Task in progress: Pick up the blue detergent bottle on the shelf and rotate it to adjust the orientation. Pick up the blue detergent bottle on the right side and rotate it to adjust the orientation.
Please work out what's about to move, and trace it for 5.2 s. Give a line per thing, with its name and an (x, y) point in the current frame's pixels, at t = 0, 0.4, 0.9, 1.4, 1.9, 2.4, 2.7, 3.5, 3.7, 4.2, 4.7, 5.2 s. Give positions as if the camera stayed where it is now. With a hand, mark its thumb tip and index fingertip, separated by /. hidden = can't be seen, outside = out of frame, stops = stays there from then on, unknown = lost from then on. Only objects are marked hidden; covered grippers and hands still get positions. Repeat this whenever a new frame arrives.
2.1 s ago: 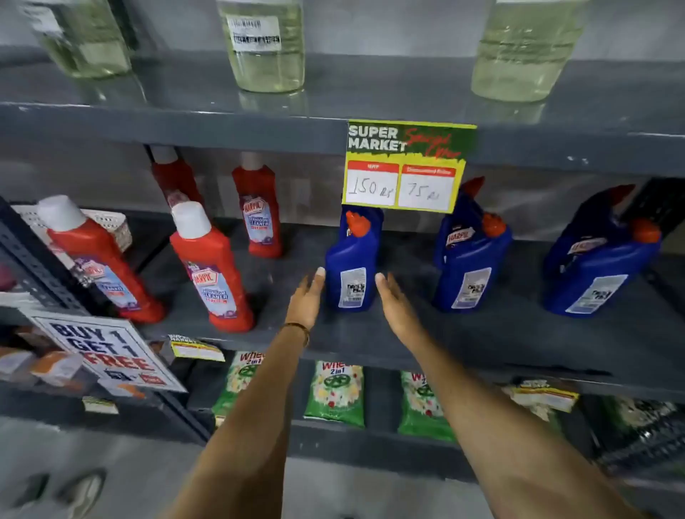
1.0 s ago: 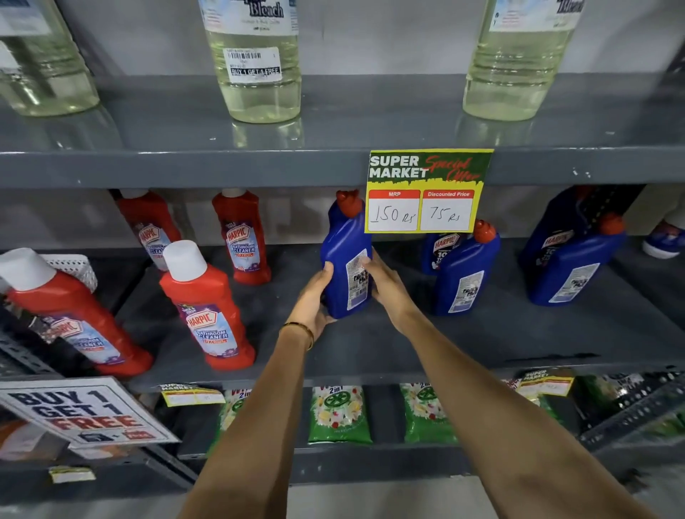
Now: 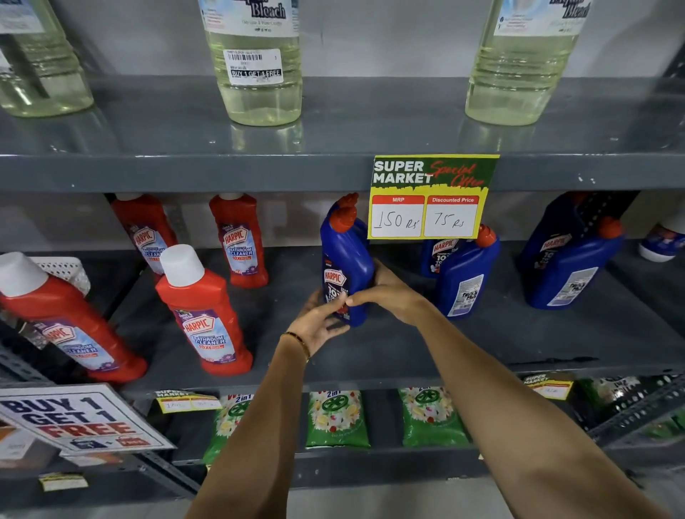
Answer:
blue detergent bottle with orange cap: (348, 268) (352, 279) (351, 287) stops
blue detergent bottle with orange cap: (466, 275) (466, 275) (466, 275) (466, 275) (469, 274) (475, 265) (484, 261) (501, 259) (495, 262) (469, 280) (466, 282) (464, 282)
left hand: (348, 296)/(343, 284) (337, 296)/(331, 294) (337, 304)/(332, 307) (378, 308)/(375, 322) (439, 263)/(456, 274) (454, 257)/(454, 275) (474, 264)/(469, 275) (471, 255)/(478, 278) (471, 263)/(476, 280) (459, 296)/(454, 296) (451, 297)/(438, 305) (537, 302)/(536, 320)
right hand: (345, 307)/(346, 267) (358, 308)/(354, 276) (359, 312)/(360, 282) (434, 309)/(447, 304) (475, 287)/(472, 279) (478, 278)/(470, 264) (485, 277)/(478, 245) (480, 300)/(484, 266) (484, 304)/(483, 260) (481, 308)/(474, 276) (481, 314)/(478, 280) (582, 300)/(582, 293)

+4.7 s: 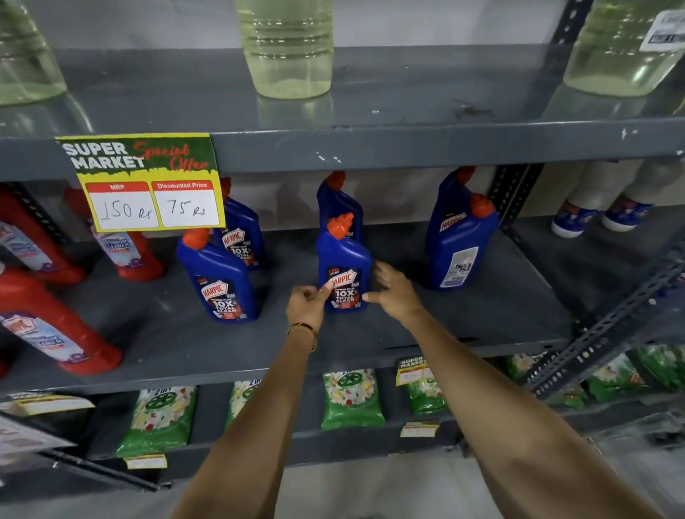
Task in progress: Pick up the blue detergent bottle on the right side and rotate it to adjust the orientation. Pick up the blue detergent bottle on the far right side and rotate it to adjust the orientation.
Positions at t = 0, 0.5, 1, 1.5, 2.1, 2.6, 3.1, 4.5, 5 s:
blue detergent bottle with orange cap: (461, 246) (461, 246) (460, 247) (474, 237) (486, 244) (477, 251) (471, 250) (499, 286) (499, 286)
left hand: (330, 284)/(320, 293) (411, 286)/(410, 305) (452, 247)/(444, 256) (477, 247)/(466, 247) (476, 244)/(457, 232) (476, 256)/(462, 257) (472, 263)/(451, 267) (478, 295)/(469, 312) (477, 303)/(465, 310)
right hand: (360, 300)/(364, 265) (457, 282)/(464, 275) (467, 279)/(468, 251) (464, 272)/(475, 220) (481, 277)/(474, 241) (487, 276)/(479, 243) (482, 283)/(479, 267) (516, 291)/(491, 295) (517, 299)/(496, 303)

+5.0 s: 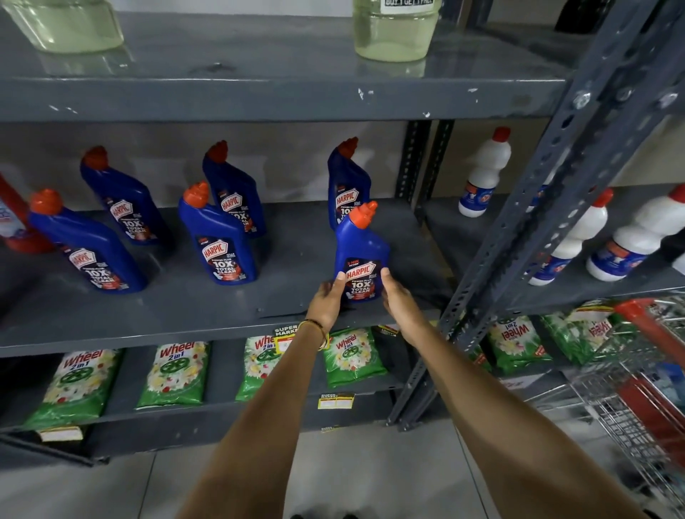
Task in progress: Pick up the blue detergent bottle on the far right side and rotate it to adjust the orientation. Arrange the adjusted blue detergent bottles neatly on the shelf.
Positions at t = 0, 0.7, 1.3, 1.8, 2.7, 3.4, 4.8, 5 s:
blue detergent bottle with orange cap: (217, 239) (217, 239) (217, 238) (218, 246) (215, 267) stops
left hand: (342, 272)/(343, 281) (212, 271)/(227, 282) (195, 244)/(211, 253) (205, 258)/(218, 265) (200, 283)/(212, 285) (205, 282)/(216, 284) (62, 257)/(100, 260) (61, 262)/(97, 265)
right hand: (380, 268)/(372, 274) (298, 288)/(303, 298) (240, 243)/(245, 247) (239, 253)/(243, 256) (237, 272)/(244, 276) (239, 269)/(244, 274) (119, 253)/(137, 261) (119, 256)/(137, 264)

